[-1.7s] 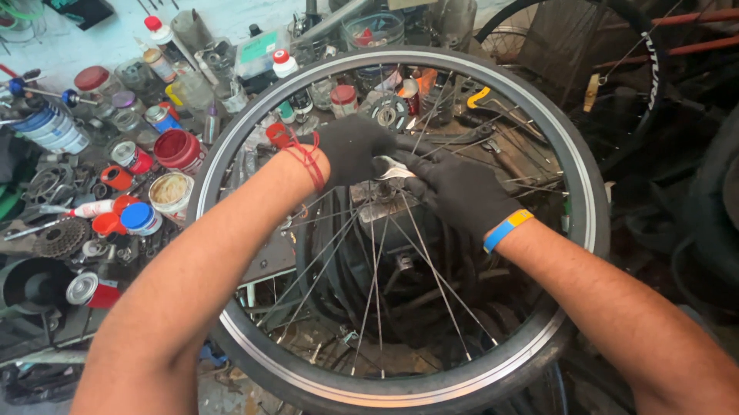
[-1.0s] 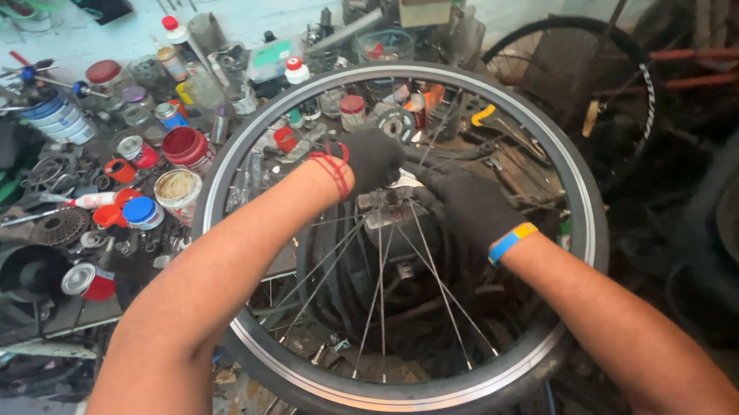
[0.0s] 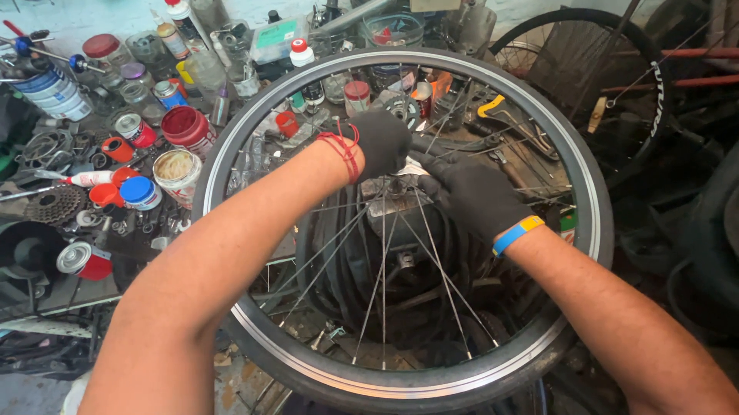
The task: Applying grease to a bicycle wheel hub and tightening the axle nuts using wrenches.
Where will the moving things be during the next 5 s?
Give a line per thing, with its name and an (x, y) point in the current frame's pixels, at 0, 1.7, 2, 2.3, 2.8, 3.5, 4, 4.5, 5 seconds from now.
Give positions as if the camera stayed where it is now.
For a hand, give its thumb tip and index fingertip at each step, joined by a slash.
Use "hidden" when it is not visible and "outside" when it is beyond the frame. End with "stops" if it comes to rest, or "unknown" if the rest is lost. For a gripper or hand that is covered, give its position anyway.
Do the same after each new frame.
large flat double-ended cone wrench: (415, 168) hidden hidden (156, 212) (180, 232) (235, 189) (442, 171) (426, 156) (436, 153)
smaller silver open-ended wrench: hidden (167, 253) (167, 253) (167, 253) (167, 253) (95, 223) (308, 167) (339, 175) (336, 170)
left hand: (400, 160)/(399, 157) (235, 222)/(246, 204) (183, 227)/(186, 206) (180, 287)/(188, 293) (191, 270)/(210, 276) (114, 268)/(130, 261) (312, 184)/(307, 175) (338, 192)/(324, 190) (339, 188)/(323, 184)

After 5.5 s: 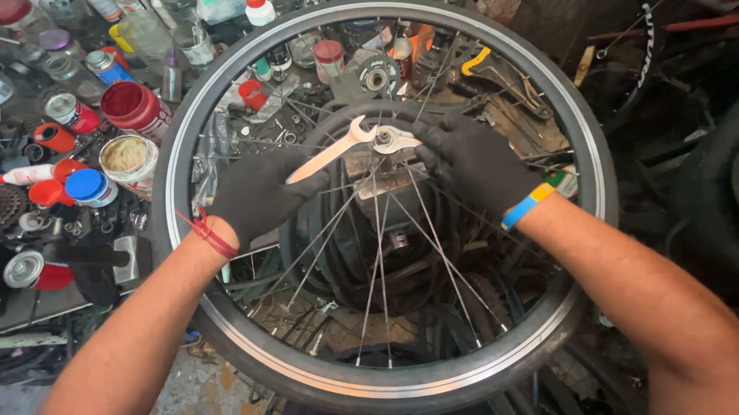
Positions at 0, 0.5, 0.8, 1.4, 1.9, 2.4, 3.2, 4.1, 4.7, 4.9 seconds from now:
smaller silver open-ended wrench: (321, 159) (318, 159) (312, 154) (310, 156) (328, 163) (336, 142) (365, 168) (341, 135) stops
left hand: (325, 176)/(312, 166) (320, 175)/(311, 164) (312, 174)/(301, 158) (307, 174)/(301, 158) (321, 182)/(321, 157) (315, 167)/(317, 143) (350, 196)/(341, 184) (319, 150)/(317, 134) (310, 145)/(316, 134) (309, 141)/(322, 131)
right hand: (421, 153)/(409, 126) (424, 155)/(415, 143) (408, 149)/(400, 130) (413, 164)/(398, 130) (405, 159)/(394, 127) (409, 159)/(399, 131) (405, 155)/(397, 135) (409, 151)/(393, 129) (406, 146)/(382, 119) (416, 148)/(393, 124)

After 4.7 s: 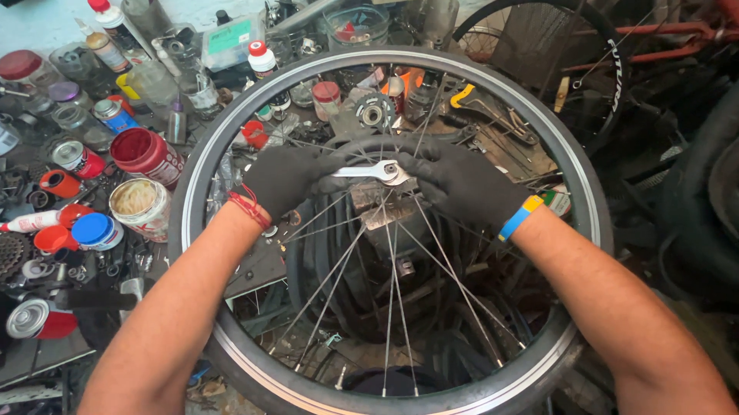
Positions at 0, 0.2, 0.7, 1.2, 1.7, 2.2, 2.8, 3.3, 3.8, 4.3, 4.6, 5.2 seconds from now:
large flat double-ended cone wrench: (402, 178) (405, 177) (472, 218) (429, 243) (440, 229) (442, 193) (430, 176) (445, 174) (524, 140) (483, 165) (447, 173) (422, 175)
smaller silver open-ended wrench: (349, 172) (350, 172) (348, 171) (325, 154) (327, 174) (320, 182) (317, 187) (316, 191) (329, 189) stops
left hand: (319, 183)/(324, 173) (318, 180)/(330, 170) (334, 184)/(338, 166) (315, 166)/(309, 152) (320, 185)/(311, 171) (317, 196)/(302, 182) (313, 202)/(299, 182) (315, 206)/(300, 185) (328, 202)/(293, 200) (318, 199)/(295, 196) (322, 207)/(304, 186) (322, 211)/(307, 185)
right hand: (412, 181)/(388, 158) (421, 183)/(398, 162) (439, 203)/(431, 181) (400, 215)/(397, 218) (427, 243)/(426, 260) (438, 211)/(437, 181) (442, 195)/(434, 169) (454, 191)/(446, 165) (513, 136)/(494, 131) (476, 204)/(482, 190) (484, 196)/(476, 181) (443, 193)/(429, 170)

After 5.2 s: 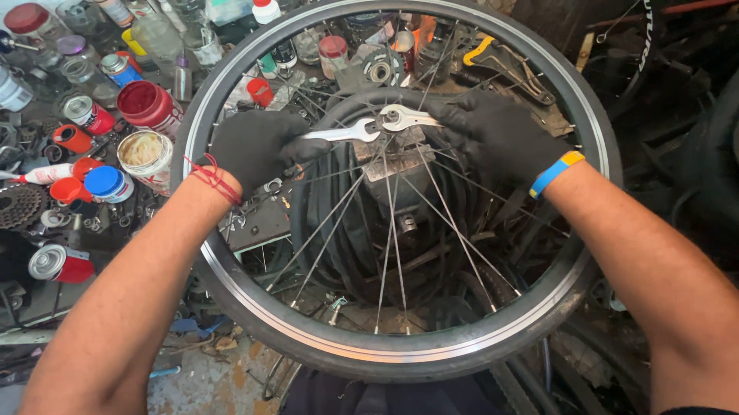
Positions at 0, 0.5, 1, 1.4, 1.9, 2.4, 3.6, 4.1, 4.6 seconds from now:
smaller silver open-ended wrench: (327, 135) (331, 127) (347, 124) (352, 117) (355, 115) (355, 114) (357, 130) (367, 135) (359, 137)
left hand: (322, 154)/(308, 129) (324, 143)/(311, 126) (333, 135)/(325, 122) (339, 128)/(324, 124) (340, 127)/(317, 122) (337, 129)/(316, 117) (345, 160)/(324, 155) (367, 144)/(337, 162) (355, 154)/(329, 154)
right hand: (446, 138)/(433, 113) (445, 132)/(428, 111) (437, 136)/(420, 109) (440, 133)/(425, 111) (440, 133)/(423, 114) (436, 133)/(430, 119) (435, 128)/(423, 113) stops

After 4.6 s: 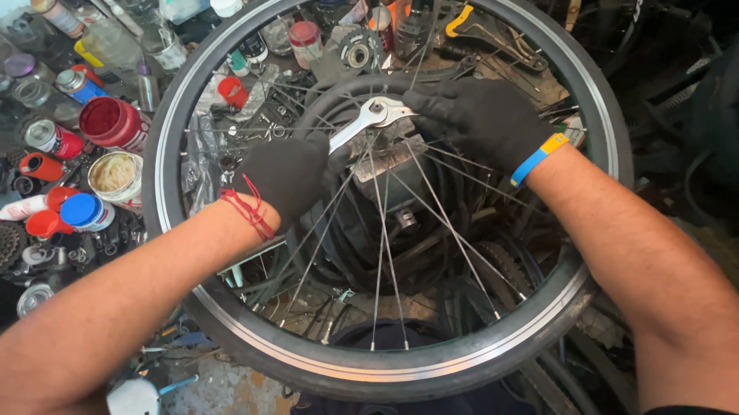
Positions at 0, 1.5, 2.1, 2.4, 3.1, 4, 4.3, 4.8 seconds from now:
large flat double-ended cone wrench: (402, 111) (398, 114) (398, 117) (398, 117) (398, 117) (398, 113) (422, 113) (480, 131)
smaller silver open-ended wrench: (342, 137) (339, 131) (341, 130) (341, 131) (338, 127) (323, 129) (323, 130) (66, 184)
left hand: (340, 157)/(311, 160) (333, 155)/(304, 154) (333, 157)/(304, 152) (333, 157)/(304, 151) (320, 157)/(300, 146) (313, 155)/(293, 149) (315, 153)/(300, 145) (109, 178)/(118, 177)
right hand: (418, 123)/(402, 101) (416, 136)/(395, 103) (411, 134)/(393, 105) (409, 138)/(396, 109) (409, 135)/(396, 108) (410, 133)/(395, 103) (433, 132)/(424, 99) (451, 93)/(454, 61)

